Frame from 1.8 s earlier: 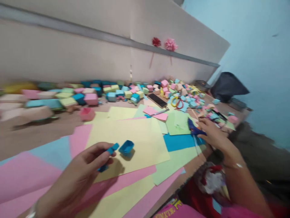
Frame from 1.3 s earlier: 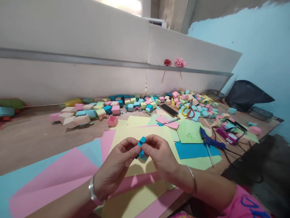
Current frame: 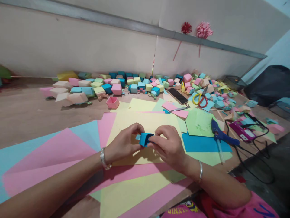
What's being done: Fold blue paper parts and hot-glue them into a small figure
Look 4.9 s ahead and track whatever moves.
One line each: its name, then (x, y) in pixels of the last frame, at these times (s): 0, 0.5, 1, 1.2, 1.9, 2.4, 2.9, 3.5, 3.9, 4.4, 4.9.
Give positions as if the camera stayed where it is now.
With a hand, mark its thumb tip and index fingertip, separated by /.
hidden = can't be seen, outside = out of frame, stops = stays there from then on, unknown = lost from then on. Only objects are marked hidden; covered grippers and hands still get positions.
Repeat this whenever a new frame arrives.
small blue paper box: (145, 140) (144, 137) (146, 138) (147, 139) (146, 139) (147, 132) (145, 132) (148, 133) (150, 134) (150, 133) (147, 136)
left hand: (144, 144)/(144, 136) (145, 142)/(141, 135) (148, 143)/(143, 136) (149, 144)/(144, 137) (146, 145)/(144, 137) (147, 141)/(141, 130) (142, 137)/(139, 126) (142, 142)/(143, 129) (141, 140)/(144, 131) (138, 143)/(146, 131) (134, 145)/(140, 134)
right hand: (151, 142)/(151, 142) (153, 142)/(148, 135) (157, 138)/(154, 142) (155, 139)/(154, 144) (153, 140)/(152, 143) (151, 143)/(148, 136) (153, 144)/(147, 135) (152, 138)/(150, 138) (153, 137)/(150, 139) (154, 136)/(150, 138) (150, 139)/(143, 139)

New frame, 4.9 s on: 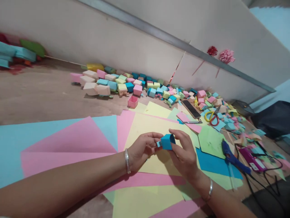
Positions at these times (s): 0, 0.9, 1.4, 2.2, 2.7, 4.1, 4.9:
small blue paper box: (168, 142) (167, 143) (166, 144) (165, 145) (169, 146) (167, 150) (167, 148)
left hand: (157, 148)/(163, 138) (157, 147)/(162, 138) (156, 147)/(161, 139) (157, 146)/(162, 140) (159, 152)/(166, 139) (169, 157)/(171, 145) (166, 154)/(170, 143)
right hand: (172, 146)/(166, 144) (170, 146)/(164, 145) (170, 148)/(165, 149) (170, 148)/(165, 147) (173, 150)/(168, 149) (170, 160)/(169, 152) (170, 156)/(167, 146)

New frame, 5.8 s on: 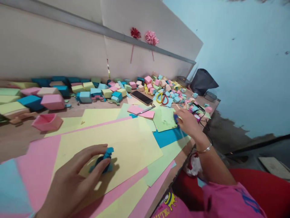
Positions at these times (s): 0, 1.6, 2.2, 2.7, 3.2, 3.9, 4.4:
blue hot glue gun: (176, 119) (153, 152) (150, 155) (166, 128) (174, 120) (176, 123) (176, 123)
blue accordion-folded paper strip: (108, 153) (105, 162) (106, 162) (105, 161) (103, 158) (93, 156) (100, 150)
left hand: (107, 162)/(107, 153) (106, 161)/(109, 156) (106, 162)/(110, 157) (107, 164)/(108, 159) (105, 158)/(105, 154) (96, 157)/(91, 154) (64, 128)/(38, 126)
right hand: (180, 120)/(174, 116) (153, 165)/(147, 156) (148, 167)/(145, 167) (165, 136)/(164, 131) (178, 120)/(175, 114) (98, 154)/(98, 151) (99, 147)/(98, 147)

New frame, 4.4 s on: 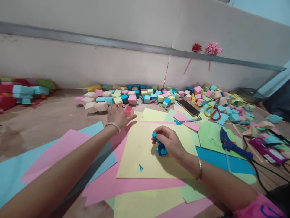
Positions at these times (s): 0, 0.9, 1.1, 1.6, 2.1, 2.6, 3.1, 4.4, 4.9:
blue accordion-folded paper strip: (155, 138) (161, 130) (161, 130) (156, 128) (161, 130) hidden hidden hidden hidden
small pink paper box: (129, 111) (150, 127) (151, 127) (153, 127) (155, 128) (156, 131) (156, 136) (160, 137) (155, 132)
left hand: (136, 115)/(127, 110) (148, 132)/(151, 123) (153, 133)/(151, 124) (157, 135)/(150, 126) (158, 138)/(153, 129) (158, 138)/(153, 129) (155, 136)/(153, 127) (152, 130)/(155, 128) (155, 132)/(155, 123)
right hand: (156, 136)/(154, 135) (159, 131)/(157, 129) (159, 130)/(156, 128) (160, 128)/(161, 118) (162, 128)/(160, 116) (162, 125)/(161, 128) (156, 131)/(151, 122) (162, 138)/(160, 127) (161, 133)/(155, 121)

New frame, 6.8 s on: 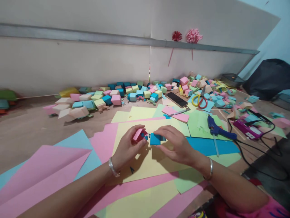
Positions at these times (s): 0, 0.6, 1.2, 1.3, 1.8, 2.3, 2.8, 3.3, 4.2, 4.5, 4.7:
small blue paper box: (155, 139) (151, 142) (150, 144) (149, 145) (150, 145) (151, 144) (151, 145) (155, 143) (156, 143) (154, 143) (151, 141)
small pink paper box: (139, 134) (142, 137) (143, 139) (143, 139) (144, 140) (145, 139) (147, 140) (150, 141) (149, 144) (148, 145) (144, 133)
left hand: (147, 139)/(145, 128) (145, 142)/(150, 126) (142, 142)/(154, 133) (139, 143)/(149, 131) (143, 143)/(152, 132) (144, 144)/(152, 132) (143, 145)/(152, 132) (147, 152)/(154, 137) (148, 153)/(156, 136) (153, 153)/(156, 134) (150, 147)/(154, 133)
right hand: (159, 146)/(154, 135) (158, 147)/(151, 136) (155, 150)/(153, 136) (153, 152)/(154, 141) (155, 153)/(155, 142) (155, 153)/(154, 141) (157, 151)/(154, 143) (157, 147)/(156, 140) (155, 148)/(158, 139) (158, 145)/(157, 137) (158, 149)/(156, 135)

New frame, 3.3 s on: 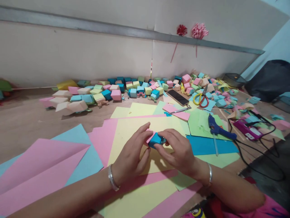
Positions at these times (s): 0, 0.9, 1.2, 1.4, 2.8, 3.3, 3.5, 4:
small pink paper box: (151, 138) (149, 141) (149, 142) (145, 130) (148, 136) (104, 91) (113, 92) (91, 104)
left hand: (147, 149)/(154, 134) (148, 150)/(157, 133) (153, 151)/(157, 132) (150, 145)/(155, 131) (147, 136)/(147, 125) (107, 86)/(104, 82) (115, 94)/(115, 88) (93, 103)/(94, 101)
right hand: (158, 144)/(157, 137) (155, 146)/(159, 137) (159, 143)/(158, 135) (159, 147)/(157, 133) (157, 138)/(156, 138) (159, 144)/(155, 146) (160, 146)/(155, 148) (159, 147)/(155, 150)

